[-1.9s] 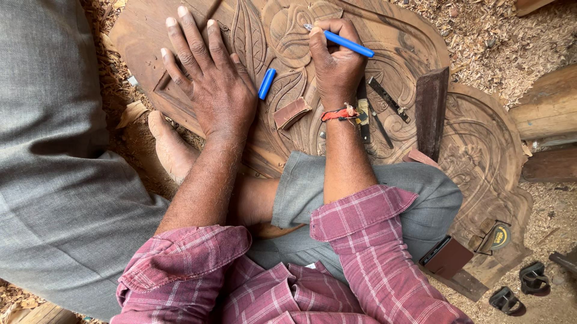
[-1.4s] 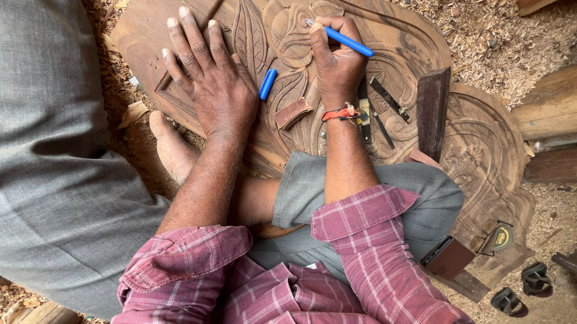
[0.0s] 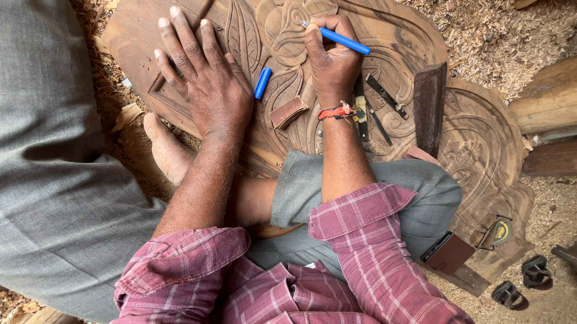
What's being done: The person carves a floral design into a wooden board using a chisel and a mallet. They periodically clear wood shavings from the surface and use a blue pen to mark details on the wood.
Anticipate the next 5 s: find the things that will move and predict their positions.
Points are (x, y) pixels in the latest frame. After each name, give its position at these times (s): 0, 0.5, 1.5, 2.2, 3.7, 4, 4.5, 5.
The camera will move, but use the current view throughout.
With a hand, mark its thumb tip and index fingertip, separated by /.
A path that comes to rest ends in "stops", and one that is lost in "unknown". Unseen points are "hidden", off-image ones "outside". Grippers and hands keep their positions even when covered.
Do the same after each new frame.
blue pen: (337, 38) (335, 36) (331, 36) (330, 36) (327, 40) (330, 40) (329, 39) (330, 53)
right hand: (311, 27)/(313, 25) (309, 24)/(313, 21) (302, 24)/(309, 14) (304, 25)/(307, 20) (299, 32)/(302, 26) (301, 29)/(305, 25) (301, 27)/(305, 24) (304, 37)/(309, 37)

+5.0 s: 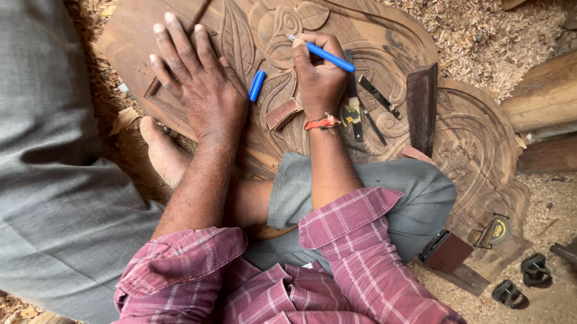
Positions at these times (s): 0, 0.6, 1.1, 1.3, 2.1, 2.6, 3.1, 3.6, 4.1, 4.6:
blue pen: (323, 54) (316, 54) (317, 54) (325, 54) (328, 54) (330, 53) (329, 54) (324, 40) (322, 30) (320, 29)
right hand: (297, 40)/(302, 39) (290, 44)/(295, 42) (292, 43)/(297, 41) (300, 39)/(305, 41) (303, 41)/(308, 41) (306, 40)/(312, 40) (305, 40)/(309, 41) (299, 28)/(304, 20) (297, 20)/(299, 15) (295, 16)/(297, 12)

